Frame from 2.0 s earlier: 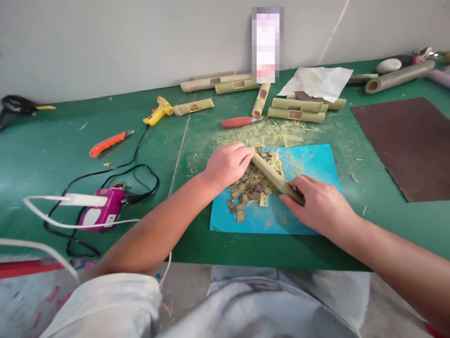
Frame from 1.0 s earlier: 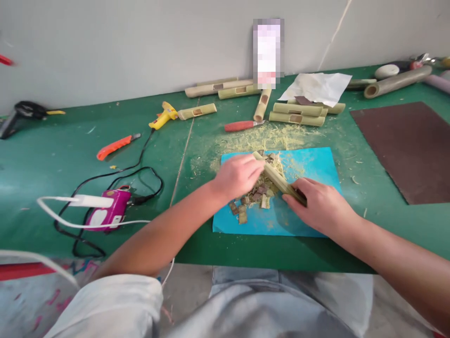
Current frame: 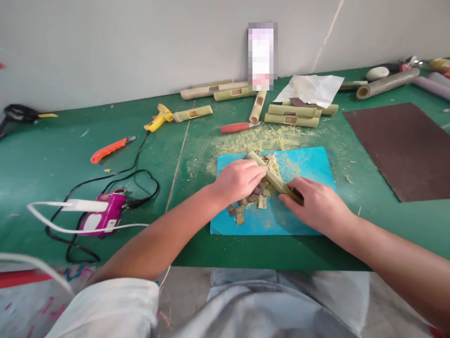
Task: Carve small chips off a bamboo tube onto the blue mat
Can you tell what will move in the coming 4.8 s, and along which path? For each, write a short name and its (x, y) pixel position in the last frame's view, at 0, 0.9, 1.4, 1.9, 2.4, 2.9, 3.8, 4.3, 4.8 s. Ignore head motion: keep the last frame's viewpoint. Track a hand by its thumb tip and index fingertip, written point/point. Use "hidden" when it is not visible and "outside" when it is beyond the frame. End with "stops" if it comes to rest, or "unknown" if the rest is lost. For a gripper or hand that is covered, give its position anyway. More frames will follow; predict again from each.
left hand: (261, 169)/(263, 166) (253, 161)/(255, 156) (258, 165)/(259, 162) (261, 169)/(263, 166) (259, 167)/(260, 164) (262, 168)/(263, 165) (253, 160)/(255, 157) (257, 163)/(261, 159) (255, 160)/(259, 156)
right hand: (283, 196)/(291, 197) (283, 196)/(292, 198) (283, 195)/(292, 197) (283, 194)/(293, 197) (284, 195)/(292, 197) (283, 195)/(293, 197) (284, 196)/(287, 188) (285, 195)/(290, 194) (283, 199)/(287, 195)

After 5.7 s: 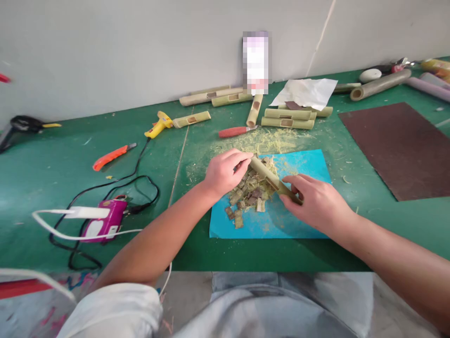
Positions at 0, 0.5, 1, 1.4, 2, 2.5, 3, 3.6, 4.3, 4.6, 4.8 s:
left hand: (249, 161)/(253, 157) (251, 160)/(255, 156) (260, 169)/(263, 165) (262, 169)/(265, 166) (267, 173)/(268, 170) (272, 178)/(272, 176) (275, 181)/(276, 177) (276, 182)/(277, 178) stops
right hand: (284, 195)/(283, 184) (286, 190)/(280, 178) (283, 193)/(278, 178) (282, 194)/(279, 180) (282, 193)/(289, 194) (282, 193)/(289, 195) (282, 192)/(289, 195) (282, 192)/(288, 194) (281, 193)/(289, 197) (282, 192)/(293, 198) (282, 193)/(294, 199)

